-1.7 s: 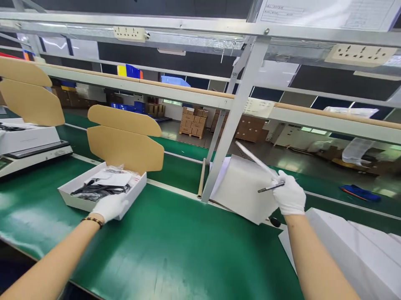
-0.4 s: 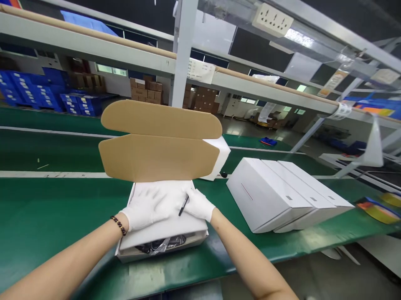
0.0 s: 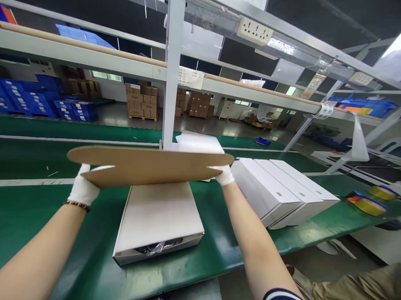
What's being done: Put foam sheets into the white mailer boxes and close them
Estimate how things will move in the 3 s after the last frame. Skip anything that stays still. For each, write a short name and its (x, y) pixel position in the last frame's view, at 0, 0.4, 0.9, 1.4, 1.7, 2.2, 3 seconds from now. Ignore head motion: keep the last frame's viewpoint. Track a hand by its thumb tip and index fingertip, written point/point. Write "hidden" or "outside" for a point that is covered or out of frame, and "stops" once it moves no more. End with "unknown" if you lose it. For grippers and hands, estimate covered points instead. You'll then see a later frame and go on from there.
white mailer box: (160, 212) (160, 222) (161, 235) (159, 192) (158, 191) (159, 205) (159, 192)
black marker pen: (184, 217) (189, 233) (196, 256) (174, 210) (173, 213) (200, 216) (194, 218)

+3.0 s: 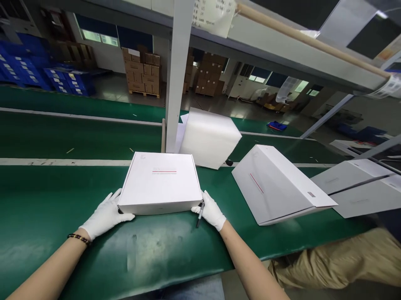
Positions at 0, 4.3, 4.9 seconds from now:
white mailer box: (161, 183) (261, 187) (261, 187)
white mailer box: hidden (16, 221) (170, 219)
white foam sheet: hidden (230, 88) (204, 177)
black marker pen: (200, 212) (225, 130) (241, 260)
left hand: (131, 210)/(134, 195) (89, 216)/(103, 207) (159, 199)/(163, 198)
right hand: (192, 204)/(197, 198) (225, 124)/(228, 121) (221, 227)/(229, 231)

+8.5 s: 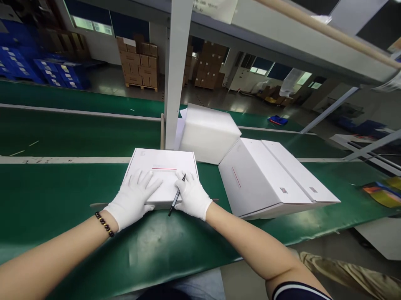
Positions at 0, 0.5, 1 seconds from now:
white mailer box: (160, 179) (158, 196) (161, 182)
black marker pen: (177, 196) (202, 210) (197, 207)
left hand: (151, 205)/(159, 182) (136, 204)/(120, 180) (137, 200)/(129, 187)
right hand: (174, 208)/(174, 188) (189, 204)/(197, 190) (189, 204)/(199, 202)

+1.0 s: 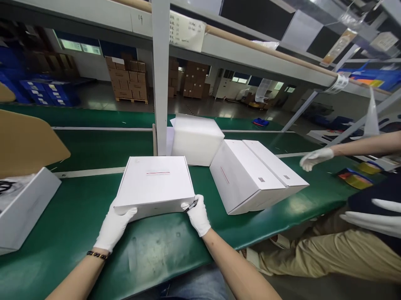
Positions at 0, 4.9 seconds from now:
white mailer box: (155, 185) (274, 173)
white mailer box: (22, 204) (75, 221)
left hand: (134, 204)/(125, 193) (129, 218)/(129, 219)

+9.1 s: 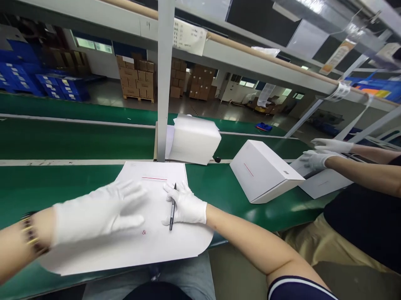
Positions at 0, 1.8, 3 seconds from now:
white mailer box: (147, 212) (150, 191) (158, 191)
black marker pen: (173, 208) (185, 212) hidden
right hand: (163, 227)/(159, 191) (178, 206)/(185, 207) unknown

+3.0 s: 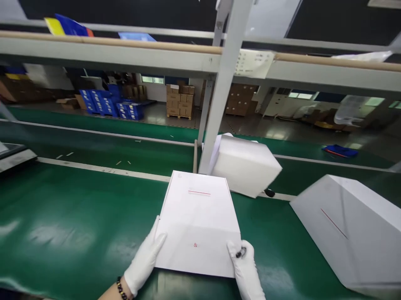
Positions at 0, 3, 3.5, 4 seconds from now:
white mailer box: (197, 221) (196, 246) (195, 248) (314, 258)
black marker pen: hidden (269, 188) (271, 189) (275, 255)

